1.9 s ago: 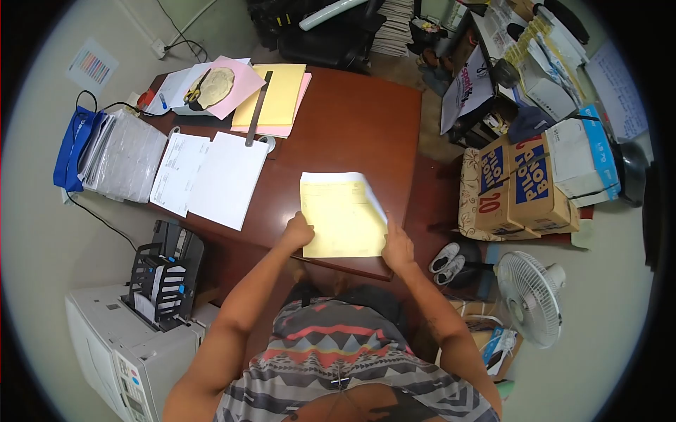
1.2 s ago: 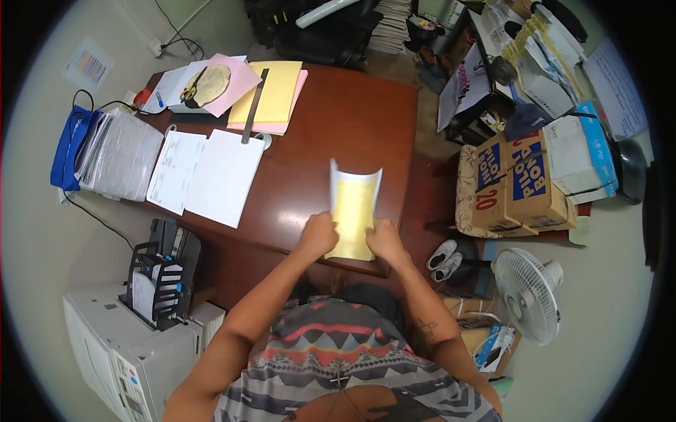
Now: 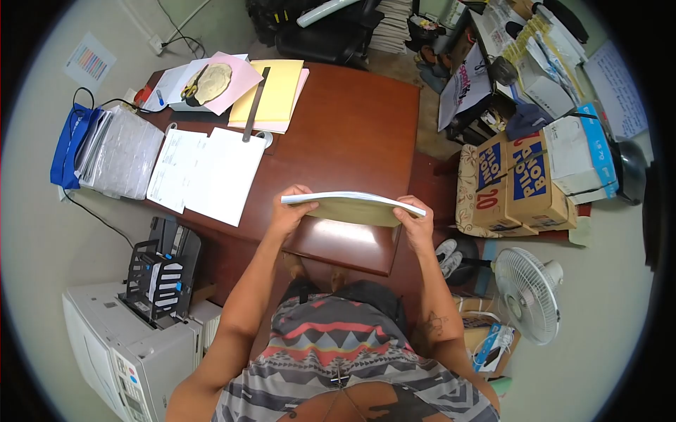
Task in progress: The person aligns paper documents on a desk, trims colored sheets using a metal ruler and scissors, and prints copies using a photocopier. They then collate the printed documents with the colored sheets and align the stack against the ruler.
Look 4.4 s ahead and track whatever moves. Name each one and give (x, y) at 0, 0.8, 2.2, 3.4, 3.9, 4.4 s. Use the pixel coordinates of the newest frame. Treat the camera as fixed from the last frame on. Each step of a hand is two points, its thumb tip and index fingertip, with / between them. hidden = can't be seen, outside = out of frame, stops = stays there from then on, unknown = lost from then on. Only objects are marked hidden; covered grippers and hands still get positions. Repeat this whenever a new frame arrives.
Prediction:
yellow paper stack: (354, 208) (348, 206) (349, 210) (345, 214) (349, 181) (350, 184)
left hand: (318, 207)/(311, 199) (315, 204)/(313, 197) (302, 201)/(310, 194) (307, 203)/(310, 203) (303, 183)/(299, 176) (302, 189)/(303, 189)
right hand: (392, 210)/(397, 201) (387, 200)/(387, 194) (404, 185)/(393, 186) (386, 210)/(381, 206) (394, 196)/(400, 182) (397, 201)/(398, 197)

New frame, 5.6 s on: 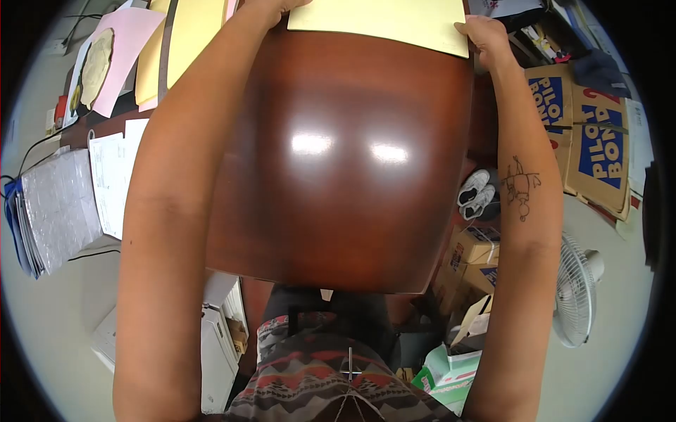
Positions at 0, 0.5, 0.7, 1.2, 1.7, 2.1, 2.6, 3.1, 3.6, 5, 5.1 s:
yellow paper stack: (380, 17) (379, 22) (380, 20) (379, 21) outside stops
metal ruler: (166, 47) (166, 47) (166, 47) (166, 47) (166, 47) (167, 60) (275, 29) (389, 10) (392, 9) (373, 17) (373, 17)
left hand: outside outside/(294, 0) outside (305, 2)/(291, 4) (222, 157)/(212, 151) (166, 239)/(151, 232) (171, 245)/(153, 233) (204, 326)/(189, 317) (259, 353)/(252, 350) (241, 377)/(243, 376) (231, 382)/(235, 378)
right hand: (456, 24)/(456, 20) (459, 25)/(463, 26) (456, 26)/(461, 25) (460, 24)/(465, 24) (416, 103)/(413, 109) (142, 132)/(158, 126) (252, 105)/(251, 103) (386, 62)/(379, 65) (396, 79)/(399, 96) (143, 342)/(160, 350) (139, 343)/(150, 347)

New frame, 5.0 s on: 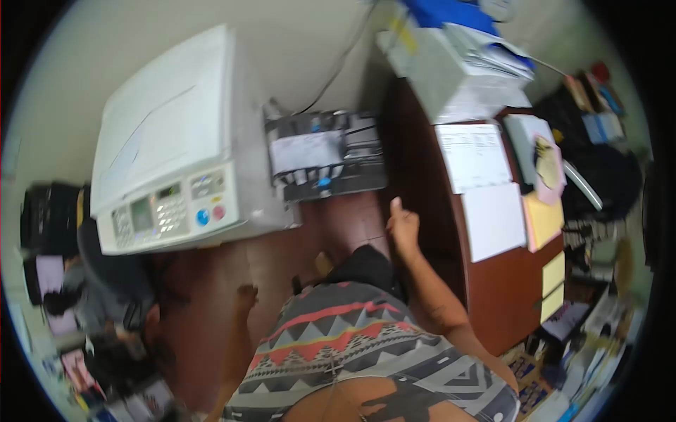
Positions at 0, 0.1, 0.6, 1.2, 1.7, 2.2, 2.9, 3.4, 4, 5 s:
stack of printed white forms: (306, 152) (306, 152) (306, 152) (301, 156) (301, 157) (302, 160) (280, 106) (119, 124) (82, 215) (114, 249)
left hand: (256, 291)/(255, 291) (251, 283)/(250, 283) (257, 295)/(258, 293) (270, 327)/(269, 330) (263, 320)/(261, 324) (265, 302)/(261, 305) (221, 263)/(223, 260) (144, 259)/(144, 198) (75, 267)/(68, 256) (108, 282)/(105, 271)
right hand: (396, 201)/(392, 227) (376, 183)/(377, 203) (305, 141)/(308, 138) (317, 137)/(332, 135) (323, 142)/(326, 141) (326, 141)/(335, 137) (310, 97)/(309, 90) (177, 54)/(223, 21) (94, 186)/(99, 168) (175, 268)/(167, 231)

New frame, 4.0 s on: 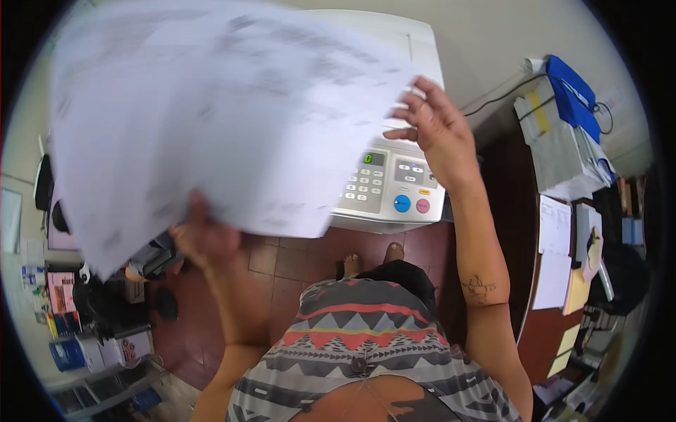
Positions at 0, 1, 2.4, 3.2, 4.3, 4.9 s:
stack of printed white forms: (217, 121) (224, 189) (560, 363) (541, 345) (552, 355) (564, 369)
left hand: (196, 195)/(179, 170) (220, 233)/(212, 215) (565, 354)/(568, 350) (548, 343)/(546, 338) (562, 348)/(560, 348) (569, 366)/(580, 348)
right hand: (415, 106)/(403, 88) (369, 250)/(387, 205) (554, 381)/(556, 378) (542, 362)/(545, 357) (551, 371)/(551, 368) (568, 388)/(569, 384)

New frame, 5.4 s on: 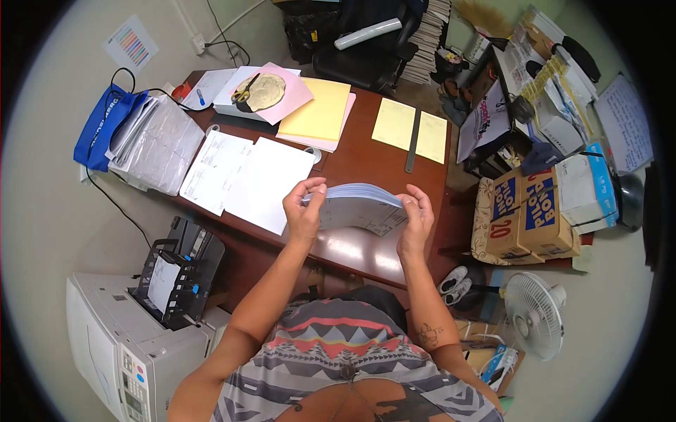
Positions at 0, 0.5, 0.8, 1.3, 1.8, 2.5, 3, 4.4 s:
stack of printed white forms: (359, 208) (360, 214) (361, 206) (368, 204) (354, 203) (350, 230) (352, 225) (371, 208)
left hand: (322, 186)/(324, 181) (318, 185)/(326, 180) (337, 205)/(332, 198) (344, 206)/(336, 190) (296, 199)/(306, 189) (323, 241)/(323, 230) (342, 231)/(332, 230) (346, 207)/(343, 199)
right hand: (408, 196)/(407, 187) (415, 198)/(417, 185) (389, 211)/(396, 203) (391, 209)/(397, 201) (390, 206)/(389, 197) (373, 235)/(374, 238) (365, 236)/(369, 232) (394, 213)/(400, 204)

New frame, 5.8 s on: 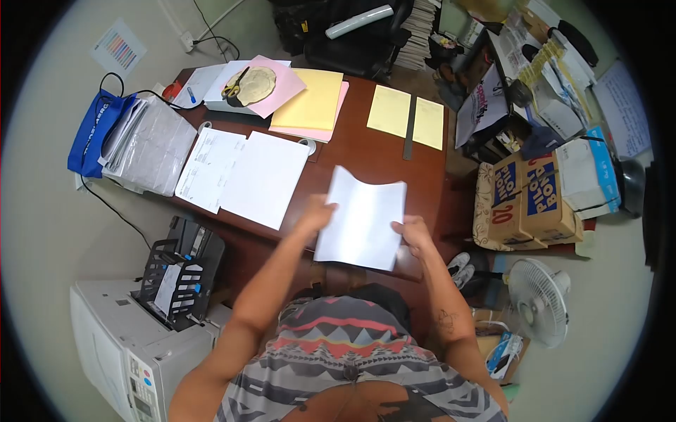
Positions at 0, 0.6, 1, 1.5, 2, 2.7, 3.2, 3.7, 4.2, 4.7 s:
stack of printed white forms: (362, 220) (362, 228) (359, 225) (368, 199) (364, 219) (363, 214) (367, 209) stops
left hand: (339, 209)/(339, 204) (331, 227)/(326, 213) (329, 219)/(322, 221) (313, 208)/(317, 203) (327, 220)/(324, 210) (328, 215)/(323, 209) (330, 211)/(325, 205) stops
right hand: (391, 222)/(387, 222) (394, 232)/(395, 227) (390, 225)/(391, 229) (413, 220)/(409, 217) (400, 227)/(404, 221) (400, 220)/(407, 215) (404, 215)/(412, 210) (426, 211)/(428, 204) (403, 220)/(412, 206) (401, 210)/(407, 203)

